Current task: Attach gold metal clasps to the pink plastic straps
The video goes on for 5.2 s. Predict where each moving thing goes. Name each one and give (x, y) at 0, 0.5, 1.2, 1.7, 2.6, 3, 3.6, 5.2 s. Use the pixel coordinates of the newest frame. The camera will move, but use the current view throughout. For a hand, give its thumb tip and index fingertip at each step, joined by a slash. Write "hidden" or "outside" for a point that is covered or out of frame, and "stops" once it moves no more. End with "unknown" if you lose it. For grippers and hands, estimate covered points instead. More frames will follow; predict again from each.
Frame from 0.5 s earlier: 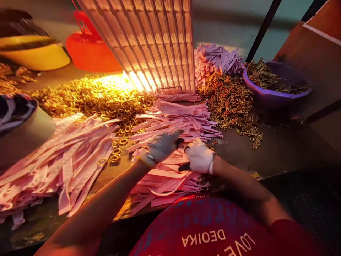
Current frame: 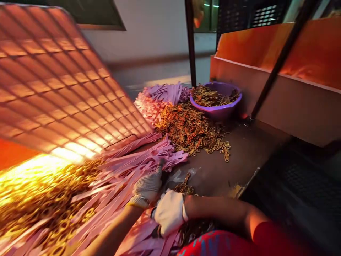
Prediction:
small bunch of gold metal clasps: hidden (224, 150) (229, 154) (161, 197) (166, 183) (165, 189) (165, 197) (163, 206)
pink plastic strap: hidden hidden hidden hidden (132, 187) (130, 186) (113, 241) (112, 252)
left hand: (163, 179)/(165, 163) (148, 178)/(157, 178) (160, 196)/(165, 195) (158, 198)/(165, 200) (143, 181)/(148, 176) (140, 176)/(143, 178) (158, 208)/(158, 223) (155, 219)/(159, 229)
right hand: (156, 232)/(164, 222) (224, 156)/(226, 155) (230, 160)/(232, 157) unknown

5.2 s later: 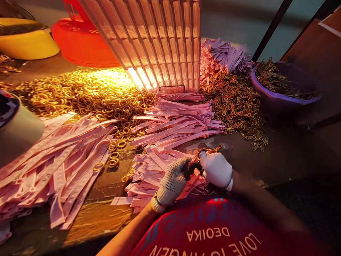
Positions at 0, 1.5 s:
left hand: (194, 164)/(194, 172) (150, 151)/(154, 145)
right hand: (206, 165)/(201, 161) (153, 131)/(154, 131)

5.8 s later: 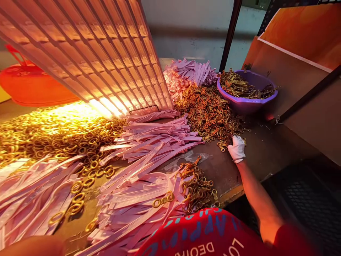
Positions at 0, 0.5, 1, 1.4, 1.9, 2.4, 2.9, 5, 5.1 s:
pink plastic strap: hidden hidden hidden hidden hidden hidden hidden (133, 117) (138, 124)
right hand: (230, 142)/(228, 137) (230, 143)/(228, 138) (230, 144)/(229, 142) (230, 143)/(229, 142) (229, 142)/(229, 142) (229, 143)/(228, 141) (229, 143)/(228, 141) (227, 146)/(225, 145) (227, 146)/(224, 145)

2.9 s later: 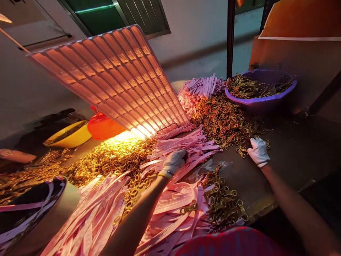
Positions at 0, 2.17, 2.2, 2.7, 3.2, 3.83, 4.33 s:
pink plastic strap: hidden (159, 136) (163, 141) (185, 158) stops
left hand: (186, 155)/(188, 155) (150, 129)/(148, 130) (155, 135)/(151, 136) (181, 219)/(181, 201) (191, 137)/(194, 137) (184, 130)/(185, 130) (146, 141)/(139, 140)
right hand: (250, 147)/(249, 144) (248, 150)/(245, 149) (248, 150)/(245, 149) (216, 175)/(209, 173) (206, 173)/(204, 173) stops

